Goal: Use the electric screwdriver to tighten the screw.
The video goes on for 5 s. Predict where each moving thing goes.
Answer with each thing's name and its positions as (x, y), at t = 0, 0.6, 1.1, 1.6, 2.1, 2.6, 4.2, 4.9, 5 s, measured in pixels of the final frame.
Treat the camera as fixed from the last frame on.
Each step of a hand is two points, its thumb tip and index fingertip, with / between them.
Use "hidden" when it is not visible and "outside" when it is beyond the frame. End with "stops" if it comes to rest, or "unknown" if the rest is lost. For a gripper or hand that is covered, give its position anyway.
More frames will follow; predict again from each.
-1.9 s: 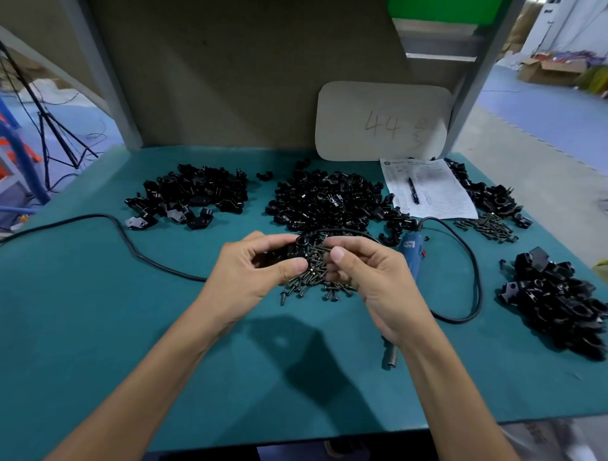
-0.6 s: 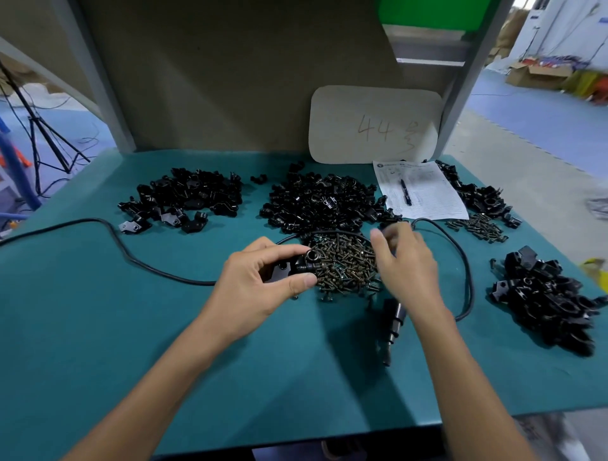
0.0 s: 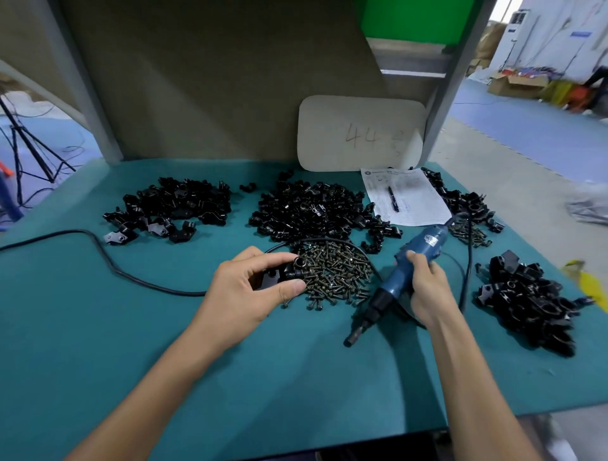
blue electric screwdriver: (401, 278) (409, 272) (416, 271) (413, 277) (415, 279) (415, 279) (415, 267) (417, 299) (413, 299)
black plastic clamp assembly: (283, 274) (289, 281) (286, 284) (284, 293) (290, 294) (290, 294) (302, 311) (247, 294) (250, 292)
left hand: (304, 284)/(299, 256) (311, 291)/(307, 265) (310, 292)/(304, 266) (312, 303)/(306, 277) (313, 305)/(308, 279) (317, 302)/(310, 276) (313, 307)/(310, 298) (243, 271)/(256, 282) (247, 271)/(259, 280)
right hand: (406, 253)/(401, 257) (416, 235)/(419, 248) (431, 233)/(433, 245) (429, 243)/(427, 254) (435, 249)/(432, 258) (433, 247)/(430, 256) (453, 227)/(439, 239) (401, 267)/(415, 281) (399, 268)/(413, 285)

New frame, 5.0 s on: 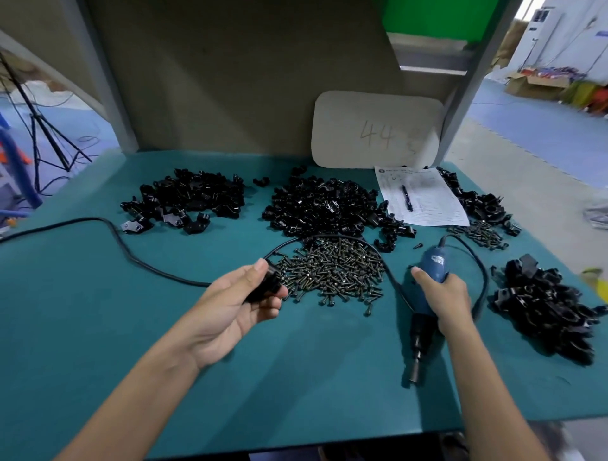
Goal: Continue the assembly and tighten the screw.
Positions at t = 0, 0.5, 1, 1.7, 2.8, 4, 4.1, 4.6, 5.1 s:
blue electric screwdriver: (427, 299) (424, 299) (436, 292) (436, 292) (436, 292) (436, 292) (436, 292) (446, 281) (441, 247)
black plastic clamp assembly: (266, 285) (280, 291) (290, 327) (278, 289) (281, 274) (298, 276) (298, 275) (291, 285) (316, 300)
small metal screw: hidden hidden hidden (335, 272) (305, 261) hidden hidden hidden hidden
left hand: (264, 263)/(275, 274) (282, 275)/(297, 283) (309, 306)/(310, 318) (287, 271)/(289, 284) (294, 270)/(293, 256) (323, 282)/(304, 272) (323, 284)/(299, 274) (323, 292)/(293, 288) (343, 305)/(314, 300)
right hand: (413, 268)/(426, 285) (417, 263)/(457, 257) (314, 314)/(302, 289) (330, 278)/(327, 265) (309, 264)/(310, 252) (316, 252)/(341, 293) (334, 247)/(342, 286) (430, 267)/(430, 276) (462, 202)/(445, 221)

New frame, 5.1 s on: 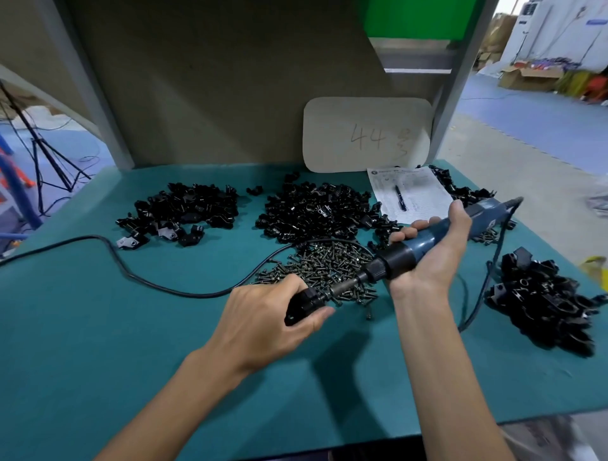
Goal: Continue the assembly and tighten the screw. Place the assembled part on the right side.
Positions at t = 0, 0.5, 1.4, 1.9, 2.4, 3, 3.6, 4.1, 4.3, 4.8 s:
blue electric screwdriver: (423, 245) (417, 251) (408, 254) (406, 257) (404, 259) (436, 263) (399, 277) stops
black plastic clamp assembly: (303, 305) (304, 311) (303, 309) (302, 310) (306, 315) (275, 314) (332, 293) (585, 278) hidden hidden
small curved black plastic clamp piece: (378, 246) (378, 246) (378, 246) (378, 246) (378, 246) (378, 246) (378, 246) (378, 246) (378, 246) (373, 226)
left hand: (329, 309)/(302, 305) (332, 318)/(297, 316) (328, 315)/(295, 306) (329, 316)/(297, 305) (331, 319)/(308, 324) (297, 320)/(281, 331) (350, 310)/(336, 284) (268, 252)/(260, 242) (263, 237)/(256, 229) (204, 244)/(195, 233)
right hand: (443, 199)/(429, 219) (434, 211)/(422, 227) (418, 216)/(413, 230) (413, 223)/(411, 235) (415, 222)/(406, 238) (423, 237)/(431, 245) (340, 279)/(332, 263) (567, 265)/(582, 272) (569, 295)/(589, 295) (377, 239)/(369, 228)

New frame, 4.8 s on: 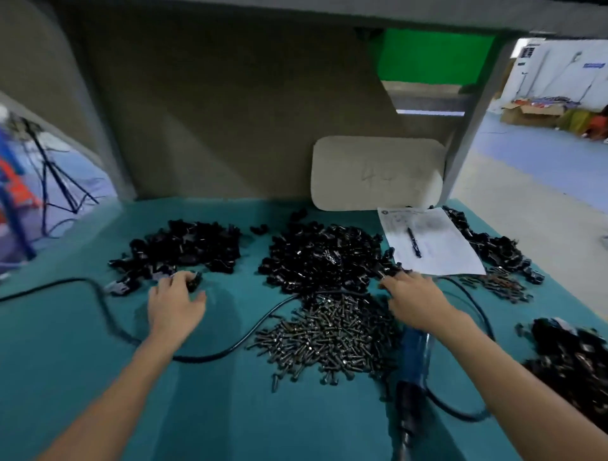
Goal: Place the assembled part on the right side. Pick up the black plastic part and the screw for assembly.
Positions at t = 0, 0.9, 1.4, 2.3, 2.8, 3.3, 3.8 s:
black plastic clamp body: (190, 281) (230, 285) (279, 346) (270, 389) (281, 402) (286, 395) (304, 412)
small curved black plastic clamp piece: (388, 278) (370, 321) (347, 367) (336, 369) (340, 372) (341, 387) (336, 378)
left hand: (201, 293)/(192, 280) (241, 291)/(237, 260) (280, 340)/(293, 311) (278, 336)/(296, 353) (285, 349)/(302, 360) (322, 385)/(296, 361) (344, 416)/(334, 365)
right hand: (393, 294)/(384, 281) (365, 326)/(365, 303) (355, 359)/(347, 324) (351, 367)/(329, 336) (351, 366)/(331, 336) (352, 384)/(330, 354) (351, 384)/(334, 360)

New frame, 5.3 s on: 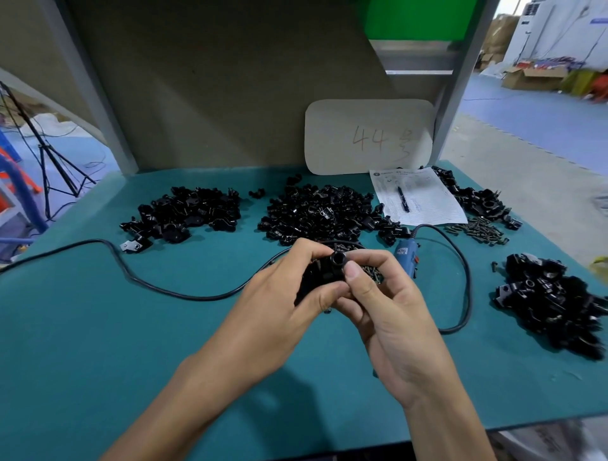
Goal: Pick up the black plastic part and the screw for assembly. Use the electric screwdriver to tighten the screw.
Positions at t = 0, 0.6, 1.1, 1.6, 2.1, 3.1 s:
black plastic clamp body: (314, 276) (302, 279) (258, 275) (261, 275) (271, 277) (279, 286)
small curved black plastic clamp piece: (336, 265) (329, 267) (278, 263) (279, 264) (289, 265) (298, 277)
left hand: (348, 282)/(337, 262) (340, 285)/(334, 266) (286, 274)/(278, 264) (283, 278)/(280, 263) (294, 283)/(289, 268) (301, 292)/(295, 277)
right hand: (350, 270)/(343, 263) (343, 271)/(339, 265) (318, 284)/(314, 275) (325, 277)/(318, 276) (309, 266)/(299, 265) (307, 269)/(320, 298)

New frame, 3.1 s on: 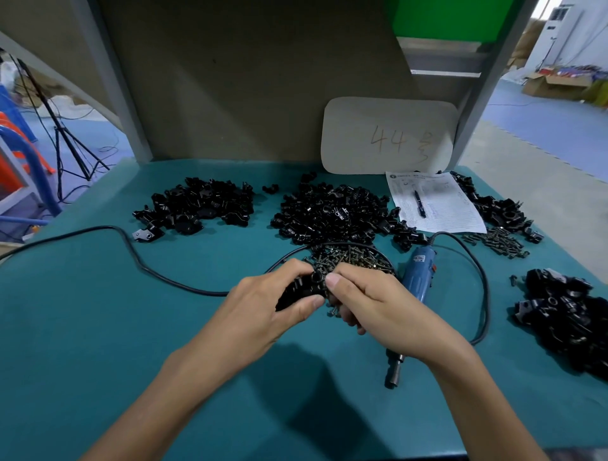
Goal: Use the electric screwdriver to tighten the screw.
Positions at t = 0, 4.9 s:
blue electric screwdriver: (416, 288) (476, 253)
black plastic clamp body: (297, 289) (300, 356)
small curved black plastic clamp piece: (317, 281) (315, 328)
left hand: (321, 297)/(314, 281) (325, 316)/(324, 339)
right hand: (327, 273)/(339, 304) (496, 212)/(486, 219)

